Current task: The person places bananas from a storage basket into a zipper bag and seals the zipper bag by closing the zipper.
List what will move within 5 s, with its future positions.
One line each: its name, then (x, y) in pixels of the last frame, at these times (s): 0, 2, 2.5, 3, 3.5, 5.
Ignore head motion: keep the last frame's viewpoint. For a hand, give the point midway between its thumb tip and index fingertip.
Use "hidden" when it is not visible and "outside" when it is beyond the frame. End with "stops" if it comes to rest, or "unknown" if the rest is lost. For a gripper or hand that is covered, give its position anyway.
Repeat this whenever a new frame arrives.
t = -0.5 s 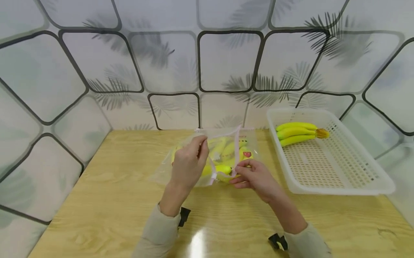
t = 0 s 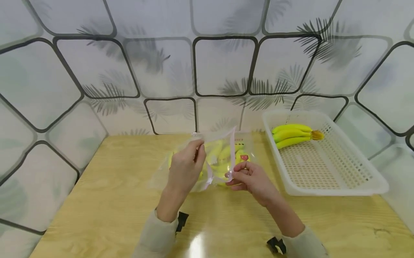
bunch of yellow bananas: (294, 135) hidden hidden (290, 141) (297, 136) (241, 135)
single yellow banana: (188, 166) (174, 158) (173, 158) (170, 159) (169, 157) hidden
left hand: (203, 146) (203, 147) (203, 146) (201, 146) (199, 144) (196, 141)

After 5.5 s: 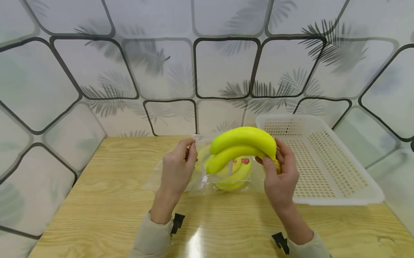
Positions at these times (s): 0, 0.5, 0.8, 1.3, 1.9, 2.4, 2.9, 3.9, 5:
bunch of yellow bananas: (241, 144) (232, 149) (227, 152) (222, 154) (218, 155) (210, 159) (181, 164) (177, 161) (171, 168)
clear zipper bag with pink seal: (191, 166) (190, 167) (191, 167) (191, 167) (191, 167) (193, 166) (193, 165) (175, 153) (167, 156)
left hand: (195, 144) (195, 144) (195, 144) (196, 144) (197, 145) (198, 146) (198, 146) (160, 120) (141, 120)
right hand: (269, 147) (255, 152) (246, 158) (238, 164) (235, 166) (236, 167) (230, 169) (209, 146) (192, 129)

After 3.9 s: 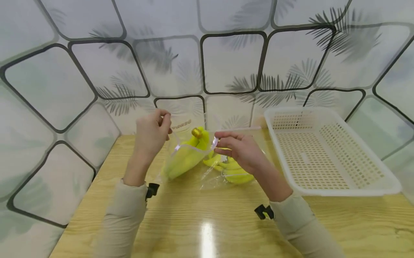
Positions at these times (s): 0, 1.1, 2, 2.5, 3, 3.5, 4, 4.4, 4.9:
bunch of yellow bananas: (188, 155) (182, 161) (178, 166) (176, 169) (178, 177) (182, 186) (187, 190) (195, 190) (209, 191)
clear zipper bag with pink seal: (186, 147) (177, 150) (177, 147) (173, 149) (175, 156) (176, 167) (185, 173) (194, 170) (209, 173)
left hand: (170, 116) (152, 116) (145, 120) (141, 125) (142, 119) (144, 113) (153, 120) (161, 138) (163, 158)
right hand: (218, 140) (201, 123) (168, 163) (166, 163) (177, 169) (193, 167) (203, 157) (223, 153) (258, 133)

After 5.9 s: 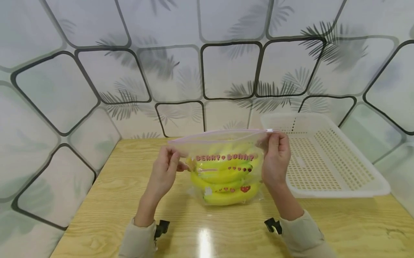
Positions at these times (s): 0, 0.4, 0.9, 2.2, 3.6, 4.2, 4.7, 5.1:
left hand: (181, 153) (179, 142) (176, 141) (176, 141) (174, 144) (170, 143) (177, 140) (237, 143)
right hand: (272, 133) (263, 138) (263, 145) (271, 140) (276, 139) (271, 137) (270, 139) (265, 144)

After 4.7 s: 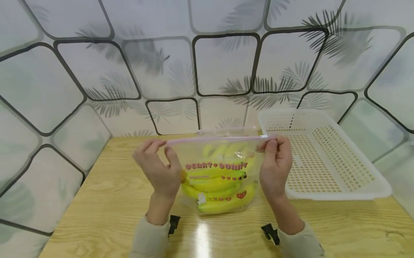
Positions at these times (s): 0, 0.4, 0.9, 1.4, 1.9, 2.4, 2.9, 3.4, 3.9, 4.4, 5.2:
bunch of yellow bananas: (215, 190) (218, 191) (218, 190) (219, 190) (219, 190) (219, 192) (222, 193) (224, 193) (222, 194) (225, 194) (234, 196)
clear zipper bag with pink seal: (217, 174) (212, 176) (206, 174) (205, 175) (205, 175) (209, 177) (215, 180) (219, 181) (220, 183) (224, 183) (233, 183)
left hand: (166, 143) (232, 147) (241, 157) (239, 158) (242, 158) (236, 158) (225, 157) (222, 160) (217, 159) (218, 160) (191, 146)
right hand: (268, 141) (262, 146) (252, 152) (252, 155) (255, 155) (252, 157) (257, 156) (251, 157) (243, 160) (246, 162) (259, 152)

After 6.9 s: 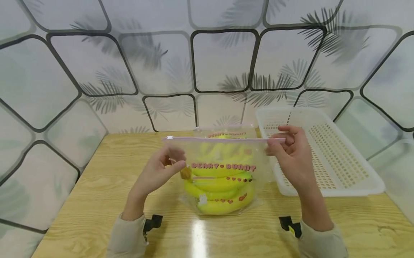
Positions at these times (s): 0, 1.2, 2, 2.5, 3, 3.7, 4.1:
bunch of yellow bananas: (217, 191) (211, 188) (165, 187) (159, 178) (163, 178) (159, 168) (155, 166)
clear zipper bag with pink seal: (219, 175) (211, 167) (167, 168) (160, 160) (161, 160) (162, 154) (160, 153)
left hand: (184, 160) (173, 153) (135, 147) (124, 139) (150, 172) (150, 162) (132, 160)
right hand: (271, 136) (247, 152) (203, 151) (188, 145) (188, 147) (170, 171) (170, 171)

